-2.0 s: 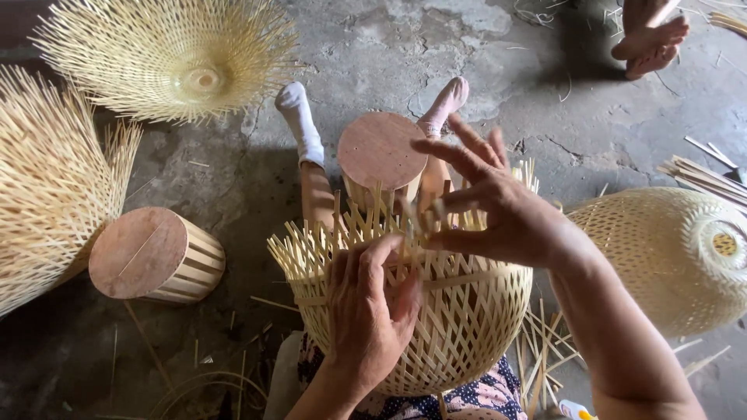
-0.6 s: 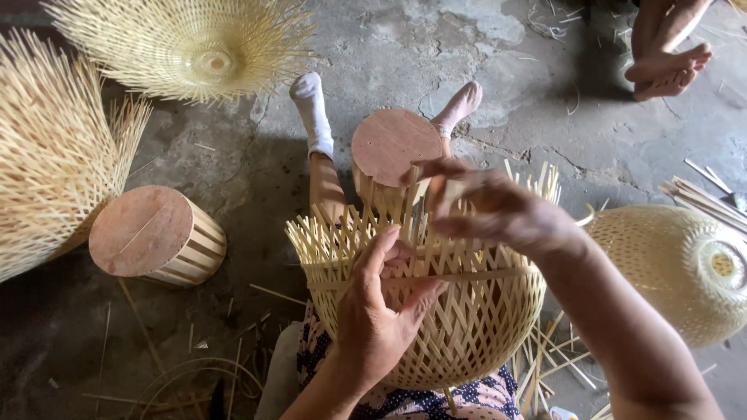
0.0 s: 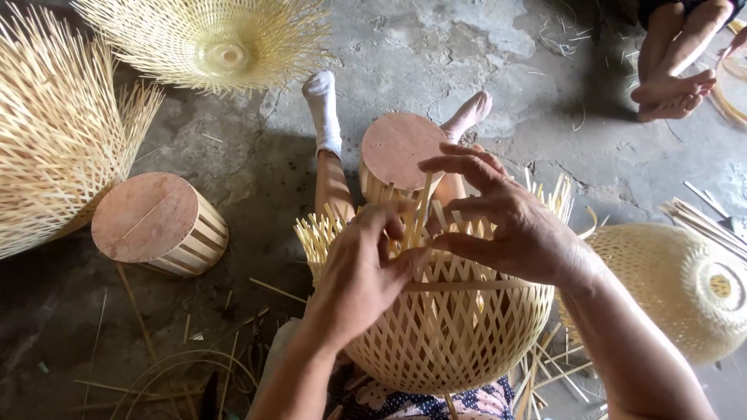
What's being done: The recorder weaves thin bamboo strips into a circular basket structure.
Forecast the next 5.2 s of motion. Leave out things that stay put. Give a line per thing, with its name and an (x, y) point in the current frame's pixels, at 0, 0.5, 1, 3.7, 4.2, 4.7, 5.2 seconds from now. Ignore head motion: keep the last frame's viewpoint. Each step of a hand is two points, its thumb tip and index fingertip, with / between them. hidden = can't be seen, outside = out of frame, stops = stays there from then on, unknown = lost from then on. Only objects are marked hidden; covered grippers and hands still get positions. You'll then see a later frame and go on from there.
partly woven bamboo basket with band: (434, 303) (437, 301) (438, 303) hidden hidden (439, 250) (431, 273)
long thin bamboo weaving strip: (586, 230) (589, 233) (578, 238) (558, 242) (545, 226) (533, 211) (521, 196)
left hand: (421, 251)/(409, 210) (416, 251)/(404, 245) (415, 258)/(400, 250) unknown
right hand: (432, 247)/(435, 233) (419, 249)/(421, 232) (419, 245)/(421, 223) unknown

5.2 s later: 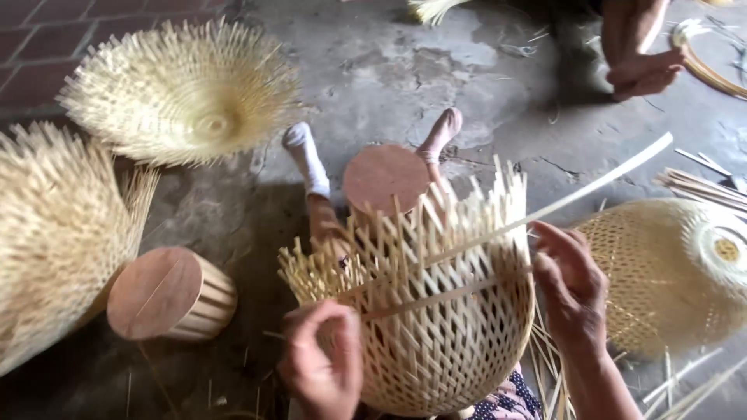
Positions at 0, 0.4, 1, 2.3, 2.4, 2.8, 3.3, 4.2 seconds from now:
partly woven bamboo basket with band: (426, 309) (472, 314) (472, 317) (471, 324) (467, 326) (470, 318) (475, 306) (452, 325)
long thin bamboo weaving strip: (519, 222) (572, 243) (581, 252) (539, 300) (598, 244) (565, 246) (565, 236) (572, 240)
left hand: (345, 316)/(324, 299) (462, 282)/(460, 260) (474, 289)/(469, 276) (471, 290)/(461, 282) (465, 284)/(458, 276) (458, 281)/(454, 262) (457, 285)/(449, 267) (399, 328)/(392, 316)
right hand: (538, 261)/(537, 229) (545, 275)/(538, 268) (487, 274)/(495, 252) (483, 269)/(482, 265) (504, 271)/(509, 271) (535, 265)/(539, 233) (520, 255)/(535, 243) (510, 271)/(509, 256)

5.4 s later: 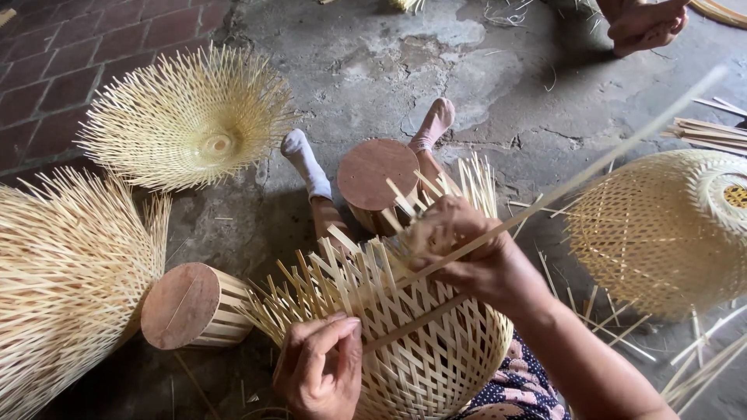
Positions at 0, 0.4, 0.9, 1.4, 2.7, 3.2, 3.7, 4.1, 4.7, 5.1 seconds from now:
partly woven bamboo basket with band: (399, 321) (401, 319) (404, 316) (397, 318) (393, 299) (395, 301) (392, 304) (389, 308) (388, 312) (390, 316)
long thin bamboo weaving strip: (531, 210) (533, 206) (517, 182) (457, 245) (442, 253) (495, 204) (489, 201) (479, 211) (487, 213) (488, 212)
left hand: (359, 323)/(347, 320) (361, 321)/(368, 301) (350, 324)/(352, 303) (361, 331)/(341, 304) (362, 324)/(335, 313) (398, 291)/(346, 246) (387, 283)/(379, 281) (389, 284)/(377, 280) (392, 282)/(359, 263) (381, 293)/(357, 266)
right hand: (418, 266)/(422, 258) (463, 281)/(473, 271) (457, 242)/(471, 234) (467, 239)/(473, 248) (445, 251)/(460, 249) (407, 273)/(402, 253) (379, 261)/(384, 219) (387, 257)/(395, 247) (390, 280)/(386, 269) (381, 288)/(376, 268)

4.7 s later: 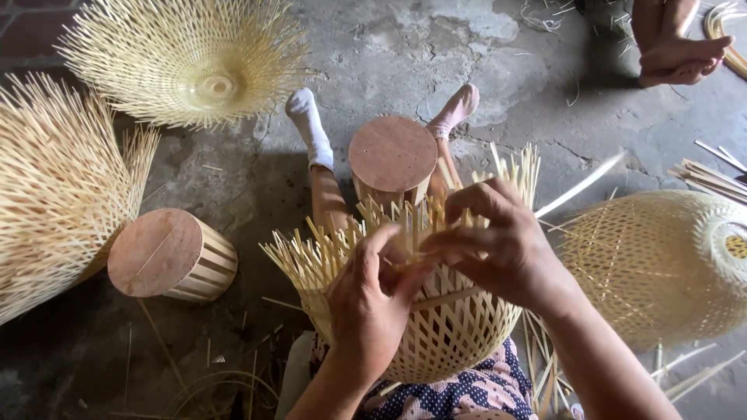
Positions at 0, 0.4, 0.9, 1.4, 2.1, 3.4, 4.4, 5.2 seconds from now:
partly woven bamboo basket with band: (418, 292) (420, 296) (425, 296) (433, 305) (432, 313) (417, 302) stops
long thin bamboo weaving strip: (549, 208) (551, 207) (540, 215) (554, 208) (544, 219) (525, 212) (532, 201) (533, 212)
left hand: (423, 261)/(395, 235) (408, 271)/(389, 238) (413, 269)/(399, 266) (414, 276)/(398, 272) (421, 285)/(406, 274) (410, 274)/(393, 265) (399, 266)/(378, 249) (386, 271)/(371, 250)
right hand: (426, 259)/(425, 247) (419, 265)/(416, 244) (412, 256)/(402, 230) (417, 259)/(418, 237) (422, 276)/(425, 248) (401, 268)/(414, 240) (390, 276)/(388, 257) (382, 269)/(382, 252)

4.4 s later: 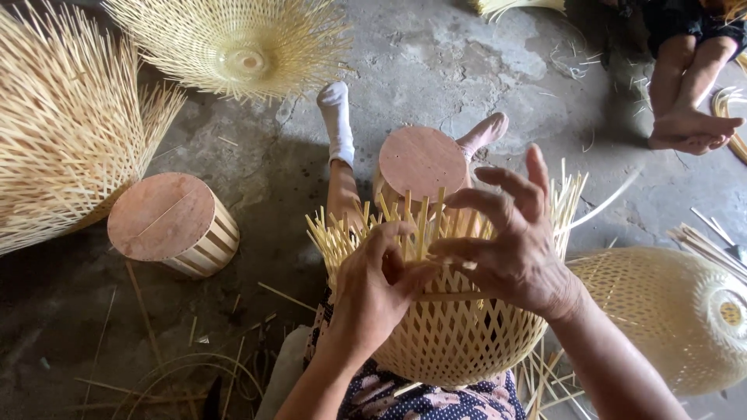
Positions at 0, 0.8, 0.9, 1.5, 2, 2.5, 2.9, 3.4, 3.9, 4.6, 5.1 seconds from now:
partly woven bamboo basket with band: (446, 297) (443, 301) (443, 299) (440, 294) (444, 294) (455, 306) (456, 276) (438, 277) (471, 277) stops
long thin bamboo weaving strip: (581, 220) (578, 232) (579, 226) (571, 227) (580, 227) (593, 232) (602, 209) (602, 209) (601, 224) (612, 239) (612, 237)
left hand: (428, 265)/(412, 243) (412, 267)/(401, 245) (409, 269)/(400, 248) (404, 259)/(396, 241) (403, 267)/(398, 264) (415, 280)/(409, 271) (317, 261)/(315, 248) (318, 264)/(321, 254) (456, 291)/(419, 244) (465, 265)/(468, 249) (474, 260)/(477, 244)
right hand: (432, 269)/(436, 249) (419, 263)/(422, 246) (417, 260)/(421, 246) (412, 262)/(419, 246) (410, 253)/(414, 232) (412, 260)/(417, 216) (595, 243)/(569, 226) (574, 253)/(540, 240) (572, 233)/(558, 220) (533, 256)/(547, 236) (493, 252)/(511, 240)

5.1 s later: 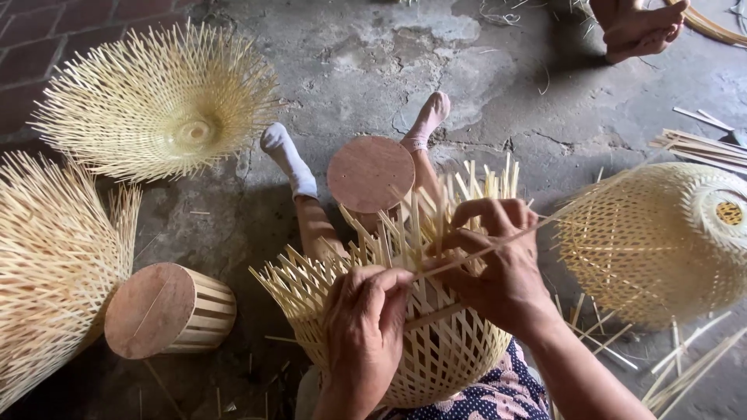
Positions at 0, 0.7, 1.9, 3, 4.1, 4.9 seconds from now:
partly woven bamboo basket with band: (409, 303) (409, 303) (413, 294) (413, 294) (420, 292) (404, 298)
long thin bamboo weaving strip: (519, 233) (519, 244) (524, 213) (523, 219) (545, 206) (530, 213)
left hand: (408, 289)/(400, 275) (412, 284)/(397, 279) (412, 295)/(418, 262) (415, 296)/(426, 260) (413, 290)/(407, 255) (418, 290)/(396, 255)
right hand: (431, 270)/(441, 254) (446, 283)/(451, 276) (463, 246)/(467, 238) (491, 262)/(491, 261) (432, 250)/(427, 230) (414, 260)/(417, 229)

